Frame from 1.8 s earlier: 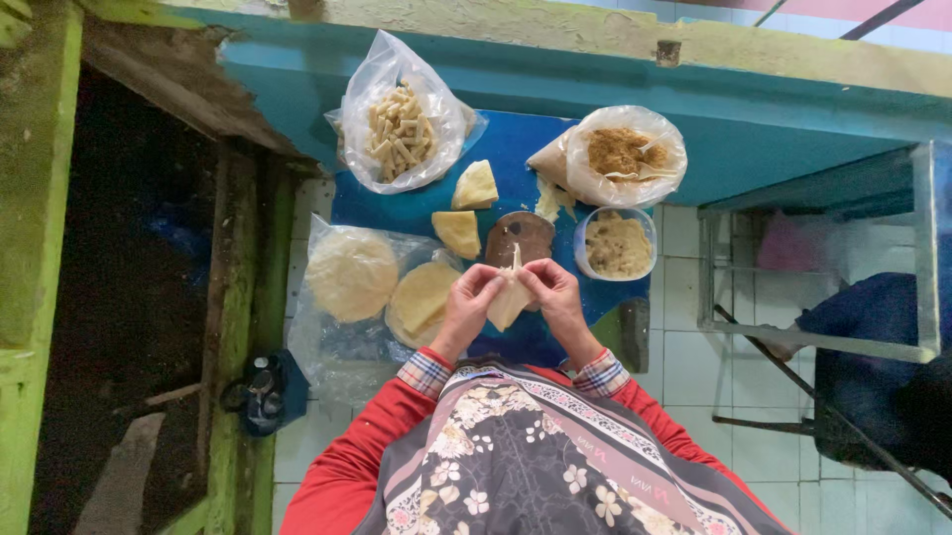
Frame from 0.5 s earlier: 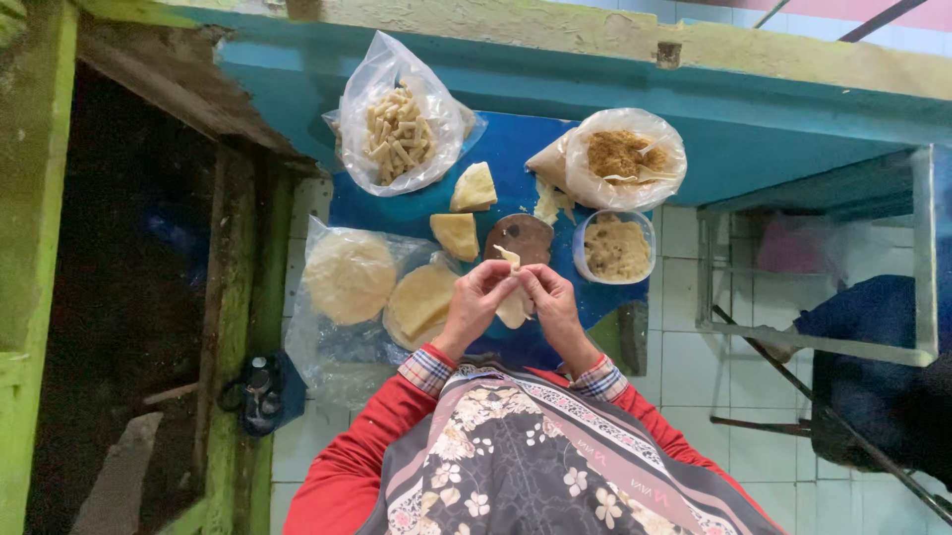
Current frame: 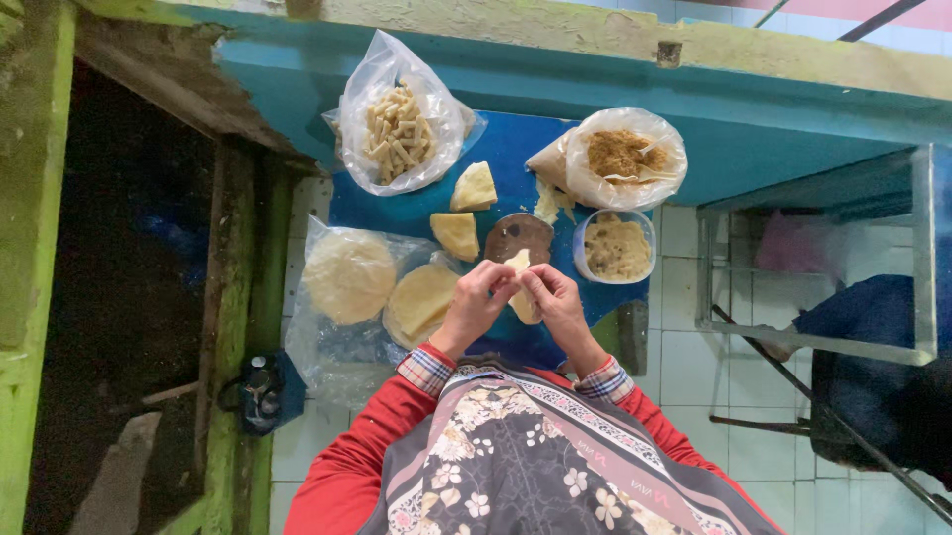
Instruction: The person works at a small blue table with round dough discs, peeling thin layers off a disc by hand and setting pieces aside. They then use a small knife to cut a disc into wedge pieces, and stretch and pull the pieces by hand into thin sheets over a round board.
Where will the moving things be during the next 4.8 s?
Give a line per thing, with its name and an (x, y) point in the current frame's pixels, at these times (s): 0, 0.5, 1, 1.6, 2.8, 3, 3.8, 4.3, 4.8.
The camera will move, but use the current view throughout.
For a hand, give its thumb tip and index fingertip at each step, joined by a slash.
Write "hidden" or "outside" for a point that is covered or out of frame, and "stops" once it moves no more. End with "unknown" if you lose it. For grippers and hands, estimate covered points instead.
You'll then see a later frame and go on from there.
thin pale dough sheet: (522, 291) (528, 277) (511, 277) (509, 280) (482, 274) (477, 275) (383, 274) (430, 274) (491, 299)
thin pale dough sheet: hidden hidden hidden hidden (539, 278) (541, 279) (562, 223) (518, 256) (518, 251)
left hand: (519, 282)/(514, 271) (512, 288)/(509, 285) (512, 280)/(501, 272) (493, 268)/(492, 266) (462, 258)/(468, 259) (444, 255)/(450, 258) (389, 266)/(392, 266) (437, 277)/(443, 276) (474, 275)/(485, 272)
right hand: (528, 278)/(521, 280) (550, 267)/(559, 255) (525, 282)/(520, 276) (538, 268)/(535, 271) (570, 251)/(563, 250) (574, 250)/(568, 249) (543, 245)/(542, 240) (496, 291)/(497, 280) (519, 284)/(503, 275)

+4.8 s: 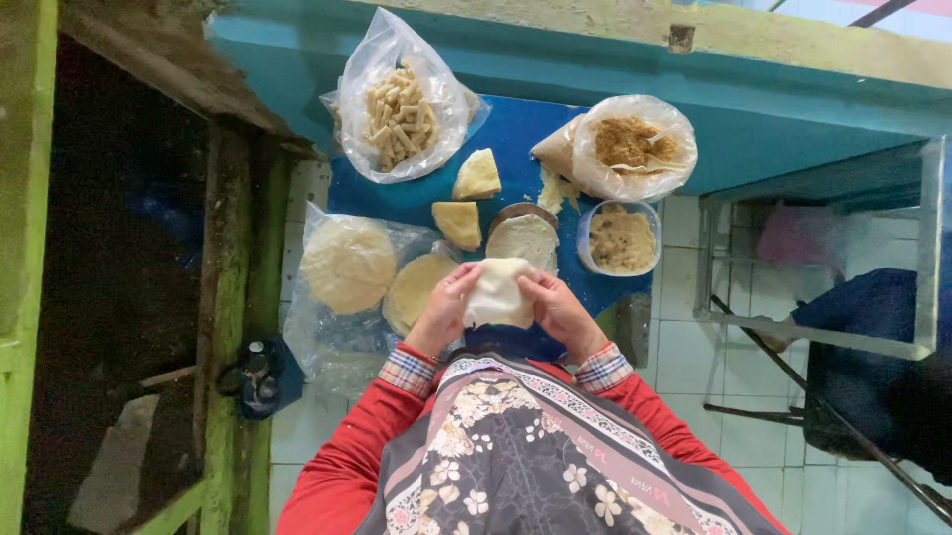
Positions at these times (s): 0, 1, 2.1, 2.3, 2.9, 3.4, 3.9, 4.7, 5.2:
thin pale dough sheet: (498, 294) (527, 253) (520, 247) stops
round yellowish dough disc: (418, 291) (418, 291) (418, 291) (407, 311) (450, 321) (497, 335) (499, 319) (472, 295) (489, 292)
left hand: (478, 267)/(489, 263) (500, 254)/(492, 232) (412, 297)/(391, 281) (404, 291)/(396, 281) (451, 303)/(455, 291) (459, 285)/(466, 273) (494, 278)/(511, 261) (492, 281)/(484, 265) (506, 284)/(504, 282)
right hand: (524, 276)/(507, 267) (544, 249)/(557, 228) (522, 282)/(520, 265) (484, 297)/(482, 285) (513, 258)/(493, 258) (536, 270)/(528, 267) (527, 271)/(514, 260) (520, 279)/(511, 276) (518, 278)/(511, 276)

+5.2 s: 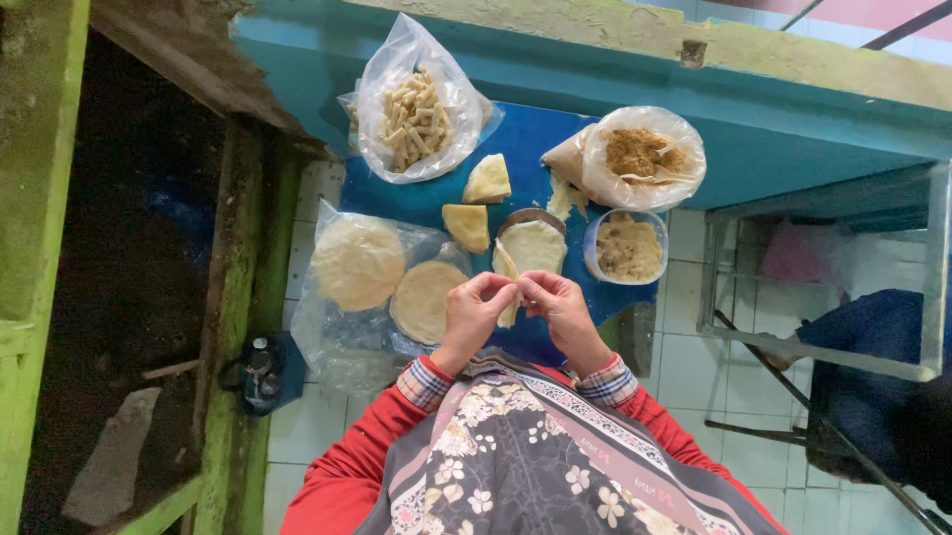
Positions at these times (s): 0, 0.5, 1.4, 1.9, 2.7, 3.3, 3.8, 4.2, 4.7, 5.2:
round yellowish dough disc: (506, 282) (510, 282) (512, 274) (495, 271) (502, 287) (510, 291) (525, 317) (527, 279) (502, 282) (509, 283)
left hand: (514, 287)/(512, 285) (511, 284)/(508, 285) (508, 279)/(509, 279) (509, 289)/(504, 294) (501, 290)/(503, 293) (506, 288)/(508, 288) (486, 268)/(500, 263) (486, 286)/(496, 278) (495, 279)/(500, 264) (506, 292)/(508, 268)
right hand: (526, 282)/(519, 280) (528, 281)/(520, 279) (530, 284)/(524, 286) (512, 288)/(516, 279) (514, 299)/(514, 291) (520, 294)/(516, 283) (542, 281)/(534, 272) (568, 264)/(559, 255) (517, 301)/(520, 289) (518, 299)/(521, 289)

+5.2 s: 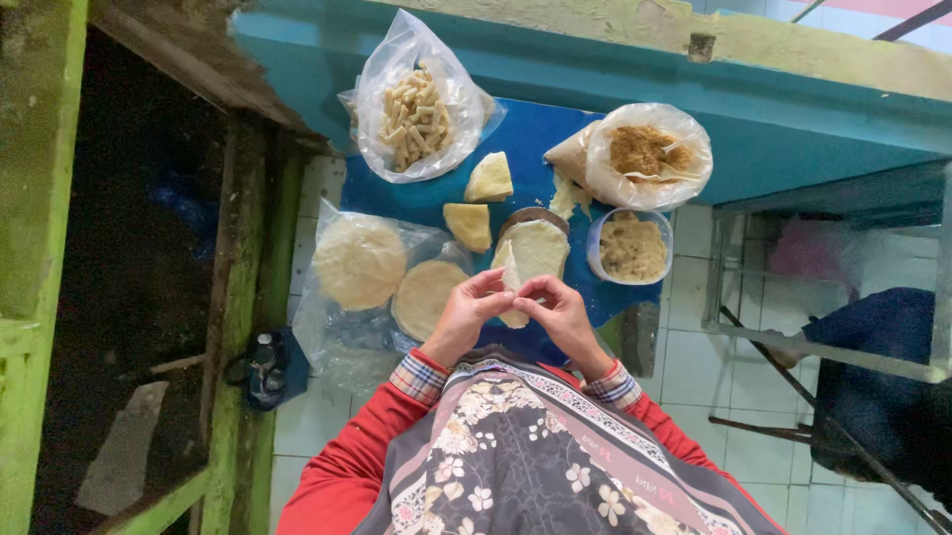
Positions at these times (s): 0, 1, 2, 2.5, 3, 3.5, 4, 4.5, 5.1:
round yellowish dough disc: (510, 285) (512, 292) (506, 276) (506, 280) (504, 266) (509, 268) (511, 291) stops
right hand: (519, 302)/(522, 291) (523, 287)/(518, 288) (520, 290)/(518, 290) (519, 287)/(524, 282) (519, 287)/(523, 274) (522, 284)/(524, 278) (518, 284)/(525, 272) (526, 281)/(523, 272) (525, 282)/(524, 280)

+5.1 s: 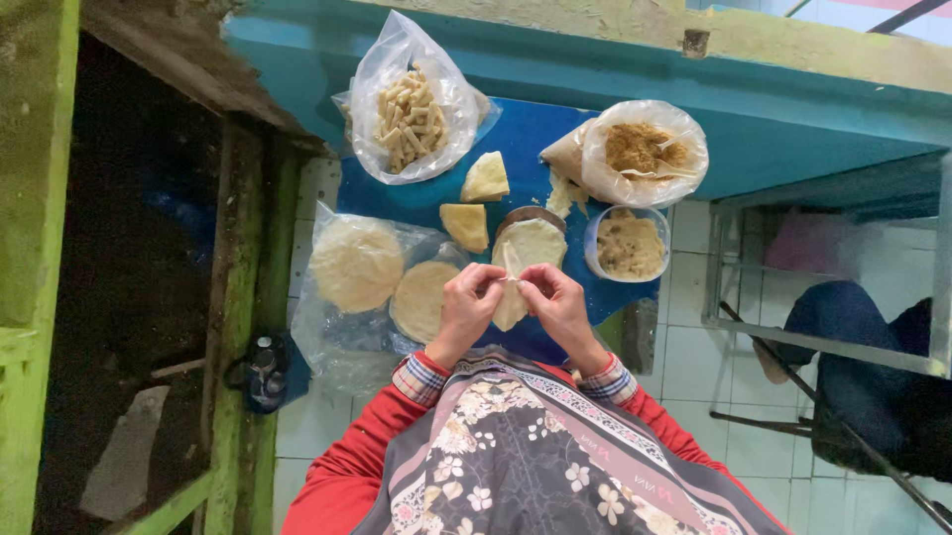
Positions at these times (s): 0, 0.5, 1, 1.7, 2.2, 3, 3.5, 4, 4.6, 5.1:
round yellowish dough disc: (509, 291) (509, 297) (513, 297) (511, 287) (516, 288) (516, 297) (511, 290) (520, 292) (489, 273) (507, 291)
left hand: (501, 283)/(503, 275) (499, 288)/(504, 282) (510, 284)/(510, 275) (501, 289)/(502, 286) (511, 282)/(514, 275) (506, 275)/(509, 265) (508, 283)/(508, 271) (518, 299)/(520, 279) (509, 292)/(524, 283) (506, 278)/(502, 276)
right hand: (523, 283)/(522, 280) (522, 282)/(524, 275) (520, 286)/(523, 278) (530, 274)/(532, 269) (516, 281)/(527, 270) (518, 289)/(530, 275) (537, 275)/(534, 275) (538, 272)/(530, 274) (528, 287)/(538, 260) (524, 293)/(517, 281)

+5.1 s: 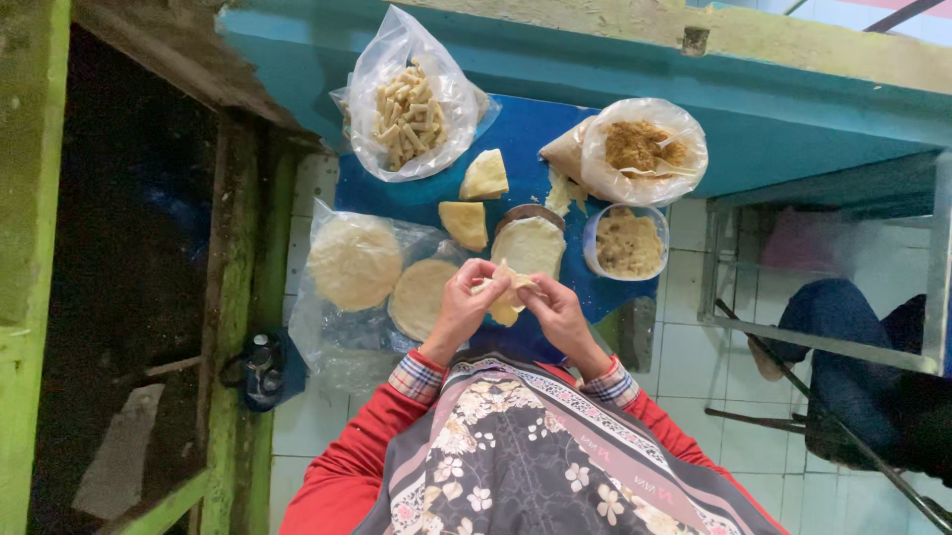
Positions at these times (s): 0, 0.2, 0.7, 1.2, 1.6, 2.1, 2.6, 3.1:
round yellowish dough disc: (507, 291) (515, 280) (510, 282) (514, 282) (487, 283) (418, 282) (421, 280) (434, 279)
thin pale dough sheet: hidden hidden hidden hidden (543, 280) (595, 270) (527, 249) (527, 252)
left hand: (506, 278)/(502, 275) (512, 286)/(506, 283) (469, 274)/(470, 274) (511, 272)/(516, 270) (458, 261)/(469, 260) (403, 259)/(416, 258) (405, 259)/(416, 257) (420, 259)/(433, 261)
right hand: (524, 293)/(517, 281) (516, 293)/(520, 279) (546, 274)/(546, 276) (517, 291)/(526, 274) (557, 257)/(559, 259) (603, 244)/(600, 242) (521, 282)/(514, 269) (519, 295)/(525, 279)

